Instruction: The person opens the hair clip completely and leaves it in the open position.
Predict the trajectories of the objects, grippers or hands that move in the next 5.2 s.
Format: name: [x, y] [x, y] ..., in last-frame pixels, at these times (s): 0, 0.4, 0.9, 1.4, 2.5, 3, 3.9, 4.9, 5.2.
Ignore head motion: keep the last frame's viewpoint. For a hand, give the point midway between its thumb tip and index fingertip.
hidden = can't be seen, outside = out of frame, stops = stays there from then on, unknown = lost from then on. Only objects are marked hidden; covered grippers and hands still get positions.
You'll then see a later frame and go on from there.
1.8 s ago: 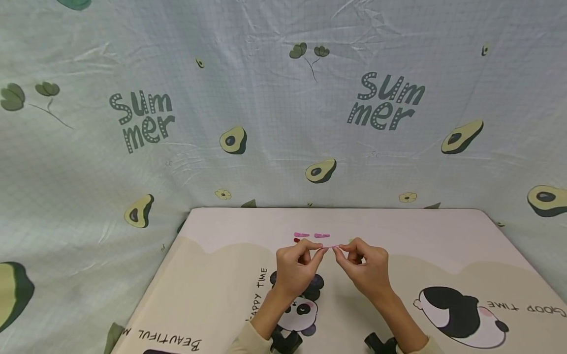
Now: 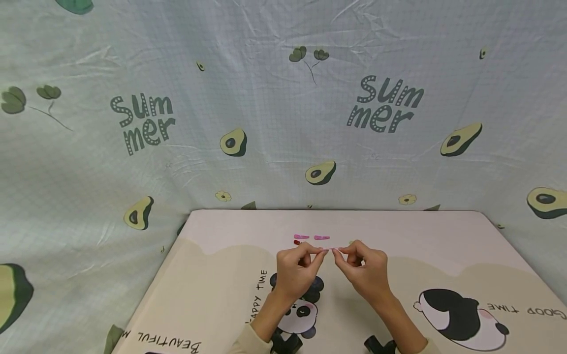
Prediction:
pink snap hair clip: [330, 249] [330, 249] [330, 248] [330, 248] [333, 243] [349, 240] [358, 249] stops
left hand: [320, 253] [321, 253] [320, 253] [320, 252] [322, 247] [337, 242] [348, 248] stops
right hand: [335, 255] [335, 254] [334, 254] [334, 255] [339, 251] [355, 248] [364, 254] stops

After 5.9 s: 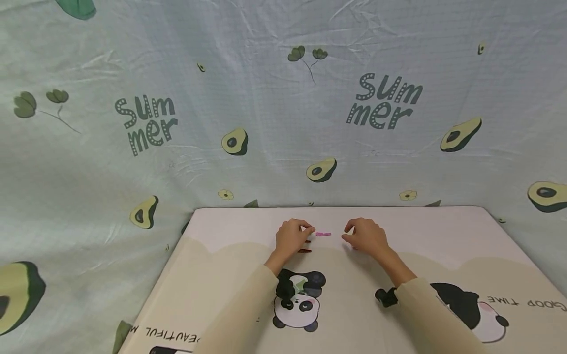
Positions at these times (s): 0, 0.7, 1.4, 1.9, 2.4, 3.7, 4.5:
pink snap hair clip: [323, 234] [323, 235] [322, 233] [322, 227] [326, 232] [330, 248] [331, 249]
left hand: [310, 229] [314, 233] [312, 231] [313, 227] [316, 231] [319, 248] [322, 251]
right hand: [341, 235] [327, 233] [325, 232] [325, 229] [330, 233] [333, 253] [338, 253]

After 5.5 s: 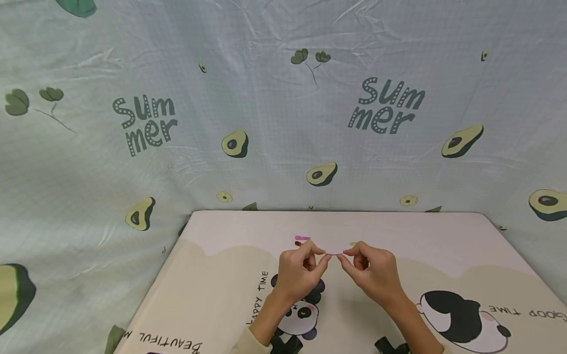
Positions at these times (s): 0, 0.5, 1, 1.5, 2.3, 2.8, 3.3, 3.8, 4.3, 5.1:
pink snap hair clip: [334, 254] [333, 254] [333, 254] [333, 253] [334, 253] [334, 253] [339, 251] [346, 247] [361, 247] [365, 262]
left hand: [323, 257] [322, 257] [322, 256] [323, 256] [323, 256] [323, 256] [329, 256] [333, 253] [349, 250] [353, 261]
right hand: [340, 258] [340, 258] [339, 258] [338, 258] [339, 257] [339, 258] [345, 256] [351, 253] [366, 251] [369, 269]

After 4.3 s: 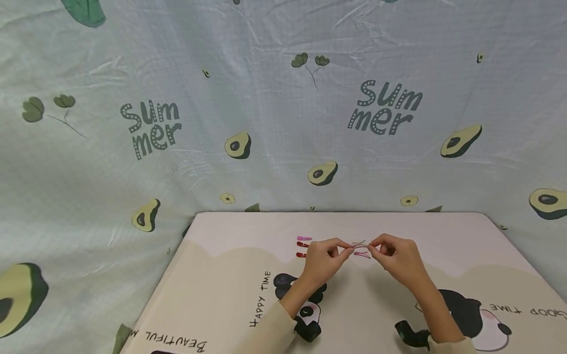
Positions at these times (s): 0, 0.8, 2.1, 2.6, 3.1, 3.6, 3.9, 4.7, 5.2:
pink snap hair clip: [361, 246] [366, 262] [365, 263] [365, 262] [365, 262] [365, 262] [365, 262] [365, 262] hidden
pink snap hair clip: [304, 238] [304, 238] [304, 238] [304, 238] [304, 238] [304, 238] [304, 238] [302, 236] [308, 226]
left hand: [349, 249] [354, 261] [353, 263] [322, 249] [292, 239] [292, 238] [295, 238] [293, 233] [299, 228]
right hand: [366, 251] [370, 269] [370, 269] [349, 254] [321, 245] [311, 238] [308, 238] [307, 235] [312, 227]

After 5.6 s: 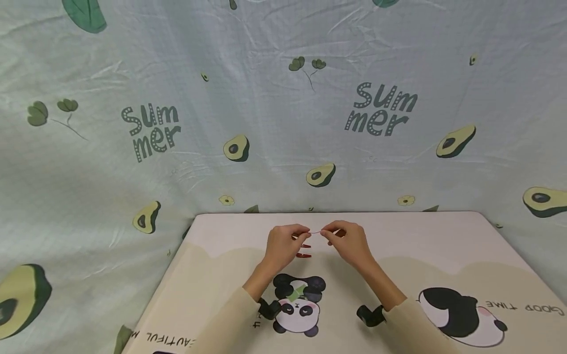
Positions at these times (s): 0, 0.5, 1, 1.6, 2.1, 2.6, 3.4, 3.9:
pink snap hair clip: [315, 232] [329, 247] [332, 252] stops
left hand: [305, 232] [319, 249] [324, 253] [321, 255] stops
right hand: [317, 233] [333, 247] [335, 253] [333, 258] [333, 262] stops

